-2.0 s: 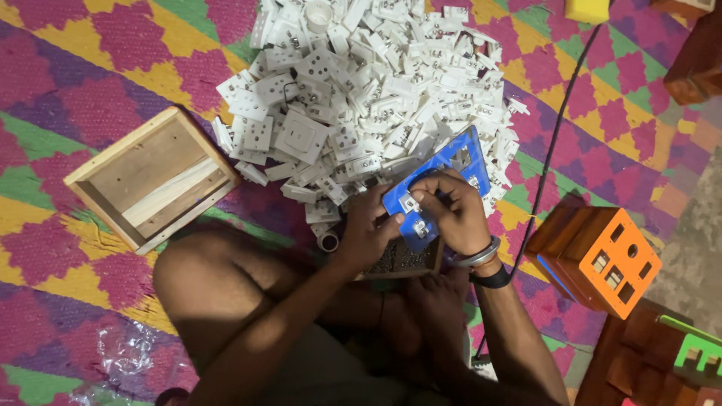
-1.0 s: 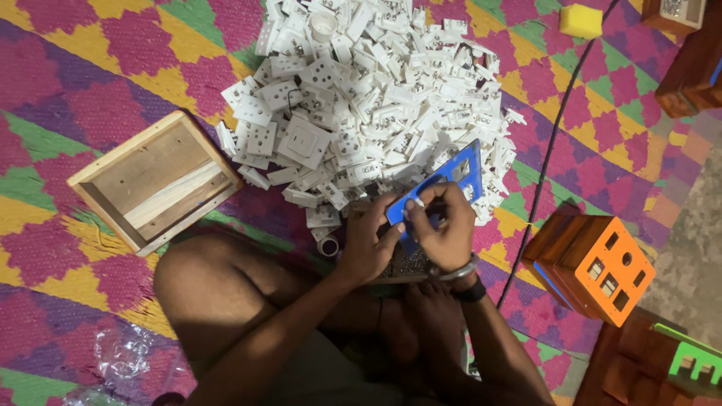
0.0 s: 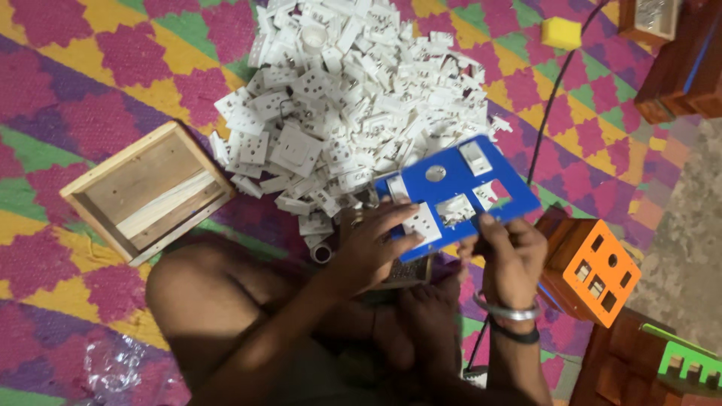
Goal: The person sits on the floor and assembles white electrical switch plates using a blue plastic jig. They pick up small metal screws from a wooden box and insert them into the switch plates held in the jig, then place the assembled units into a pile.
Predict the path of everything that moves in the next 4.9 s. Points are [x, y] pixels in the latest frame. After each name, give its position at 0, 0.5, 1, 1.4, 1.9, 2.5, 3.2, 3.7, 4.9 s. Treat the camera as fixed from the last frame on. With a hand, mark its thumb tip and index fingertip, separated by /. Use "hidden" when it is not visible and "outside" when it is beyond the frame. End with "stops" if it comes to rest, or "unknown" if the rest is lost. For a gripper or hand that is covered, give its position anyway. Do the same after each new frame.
blue plastic switchboard plate: [455, 197] [360, 180] [329, 158] [373, 183] [381, 189] [357, 173] [368, 180] [372, 183] [378, 191]
small white switch: hidden hidden [441, 197] [409, 207] [384, 211] [363, 198] [375, 204] [379, 206] [382, 213]
small white switch: hidden hidden hidden hidden hidden hidden [433, 202] [396, 202] [396, 210]
left hand: [398, 243]/[415, 239] [297, 172]/[334, 167] [276, 157]/[302, 146] [328, 175]/[351, 170] [333, 178]/[358, 174] [306, 164]/[330, 156] [323, 172]/[344, 166] [326, 172]/[351, 166] [339, 173]/[357, 168]
right hand: [491, 215]/[489, 228] [401, 233]/[389, 228] [436, 180]/[445, 164] [421, 223]/[422, 213] [389, 223]/[392, 214] [438, 160]/[446, 143] [426, 212]/[441, 197] [395, 225]/[399, 214] [397, 231]/[398, 201]

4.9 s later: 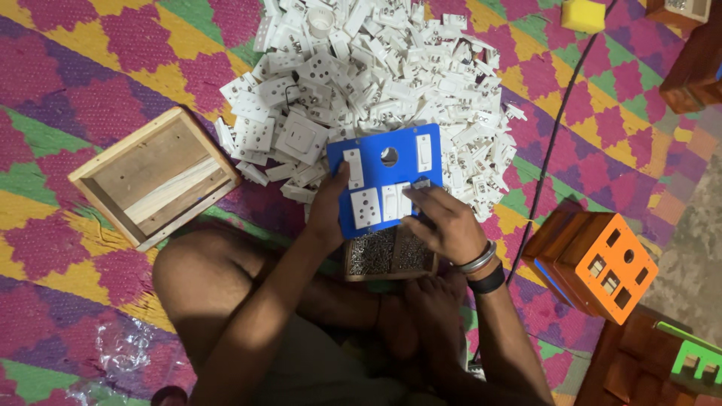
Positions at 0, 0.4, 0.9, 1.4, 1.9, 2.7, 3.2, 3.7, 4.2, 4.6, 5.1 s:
blue plastic switchboard plate: [386, 180] [380, 177] [370, 169] [371, 165] [367, 165] [382, 175] [370, 164] [373, 167] [383, 176] stops
small white switch: [389, 203] [386, 199] [373, 191] [372, 187] [370, 186] [387, 200] [376, 187] [379, 190] [386, 198] stops
small white switch: [404, 200] [401, 196] [388, 187] [386, 183] [385, 182] [401, 195] [390, 181] [393, 185] [400, 192] stops
left hand: [346, 161]/[364, 157] [337, 161]/[360, 157] [321, 151]/[347, 143] [328, 142]/[351, 139] [321, 148]/[350, 140] [337, 159]/[362, 154] [321, 152]/[345, 143] [328, 151]/[351, 147] [341, 154]/[363, 150] [344, 158]/[366, 152] [337, 153]/[366, 148]
right hand: [404, 221]/[406, 191] [405, 216]/[407, 188] [384, 254]/[376, 232] [369, 242]/[370, 230] [385, 234]/[384, 228] [407, 213]/[408, 208] [378, 242]/[384, 234] [379, 242]/[383, 234] [401, 220]/[397, 212] [396, 211]/[394, 217] [388, 204]/[393, 222]

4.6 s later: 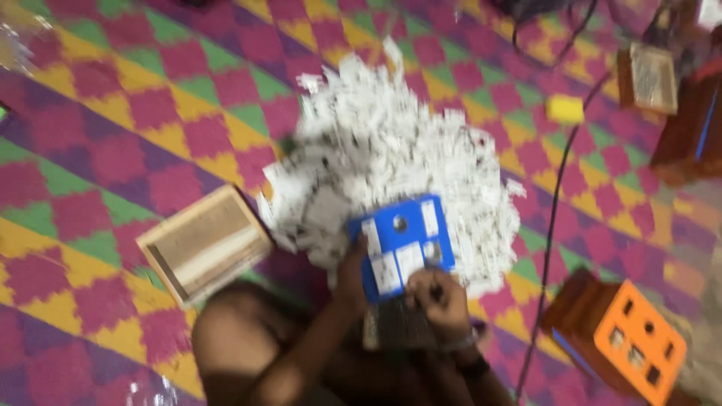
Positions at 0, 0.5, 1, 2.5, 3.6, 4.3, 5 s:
blue plastic switchboard plate: [402, 246] [400, 244] [389, 232] [410, 257] [413, 255] [416, 259] [418, 262]
small white switch: [405, 264] [403, 261] [391, 249] [412, 277] [413, 277] [416, 279] [417, 282]
small white switch: [416, 258] [416, 256] [404, 244] [424, 275] [426, 274] [428, 276] [429, 279]
left hand: [363, 228]/[383, 223] [357, 224]/[383, 219] [343, 213]/[365, 205] [375, 235]/[389, 229] [377, 237]/[394, 236] [382, 239]/[399, 238] [383, 242]/[398, 239]
right hand: [411, 278]/[409, 284] [404, 271]/[409, 289] [383, 297]/[386, 295] [426, 263]/[427, 262] [429, 266]/[434, 264] [432, 262]/[434, 270] [433, 270]/[434, 274]

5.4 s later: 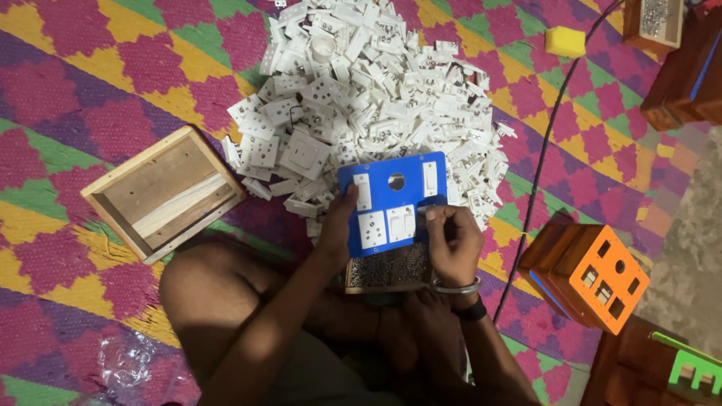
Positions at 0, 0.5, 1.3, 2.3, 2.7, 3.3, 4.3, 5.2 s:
blue plastic switchboard plate: [394, 203] [378, 187] [397, 202] [400, 205] [405, 210] [398, 212] [391, 225] [393, 221]
small white switch: [394, 224] [382, 208] [396, 224] [399, 228] [402, 232] [396, 234] [384, 247] [387, 243]
small white switch: [408, 221] [397, 203] hidden hidden hidden [410, 232] [398, 248] [401, 242]
left hand: [354, 182]/[370, 178] [332, 171]/[352, 166] [358, 182]/[374, 179] [362, 187]/[377, 185] [368, 192]/[380, 189] [355, 192]/[373, 190] [384, 229]/[353, 185] [385, 225]/[352, 189]
right hand: [431, 216]/[432, 216] [376, 261]/[376, 251] [410, 219]/[409, 214] [415, 225]/[414, 217] [412, 223]/[407, 218] [450, 211]/[468, 199] [436, 230]/[434, 223] [387, 258]/[442, 213]

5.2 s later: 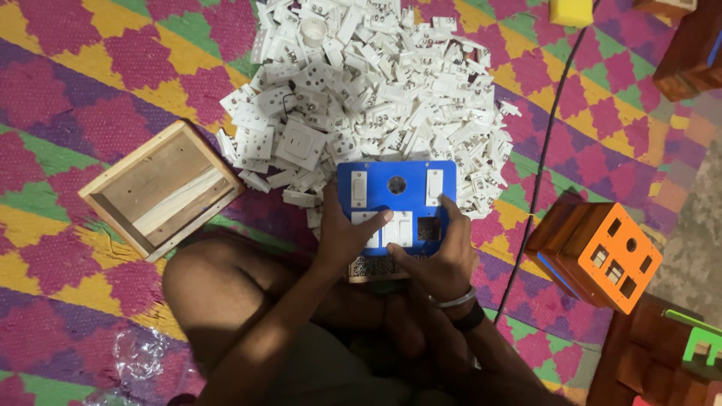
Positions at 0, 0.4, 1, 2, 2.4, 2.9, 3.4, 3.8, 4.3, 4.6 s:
left hand: [388, 213]/[353, 177] [385, 210]/[350, 180] [385, 211]/[351, 176] [388, 215]/[350, 174] [383, 215]/[351, 177] [385, 214]/[347, 175] [387, 208]/[349, 176] [403, 225]/[358, 179] stops
right hand: [391, 245]/[445, 197] [389, 242]/[440, 192] [391, 242]/[438, 196] [393, 244]/[437, 202] [391, 241]/[441, 197] [391, 243]/[438, 202] [397, 242]/[456, 192] [417, 219]/[444, 197] stops

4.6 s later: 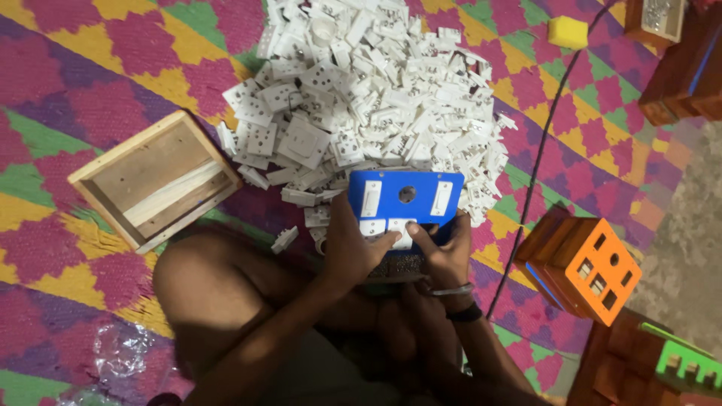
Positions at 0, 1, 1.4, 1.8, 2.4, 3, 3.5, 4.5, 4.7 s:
blue plastic switchboard plate: [403, 211] [386, 220] [387, 219] [388, 218] [386, 225] [410, 220] [409, 235] [371, 194] [358, 176]
small white switch: [396, 231] [386, 237] [387, 236] [389, 236] [385, 245] [410, 241] [406, 257] [349, 190] [333, 171]
small white switch: [408, 236] [400, 236] [401, 235] [403, 234] [400, 244] [424, 239] [422, 253] [360, 179] [343, 160]
left hand: [398, 234]/[356, 187] [363, 204]/[389, 204] [368, 201]/[394, 206] [372, 195]/[398, 197] [355, 198]/[379, 198] [393, 293]/[421, 250] [386, 281]/[386, 261] [307, 189]/[343, 176] [292, 177]/[326, 159]
right hand: [411, 226]/[434, 212] [404, 226]/[429, 192] [401, 218]/[423, 187] [403, 220]/[420, 192] [420, 232]/[425, 211] [459, 216]/[448, 194] [459, 227]/[447, 202] [456, 195]/[464, 171] [407, 249]/[408, 229]

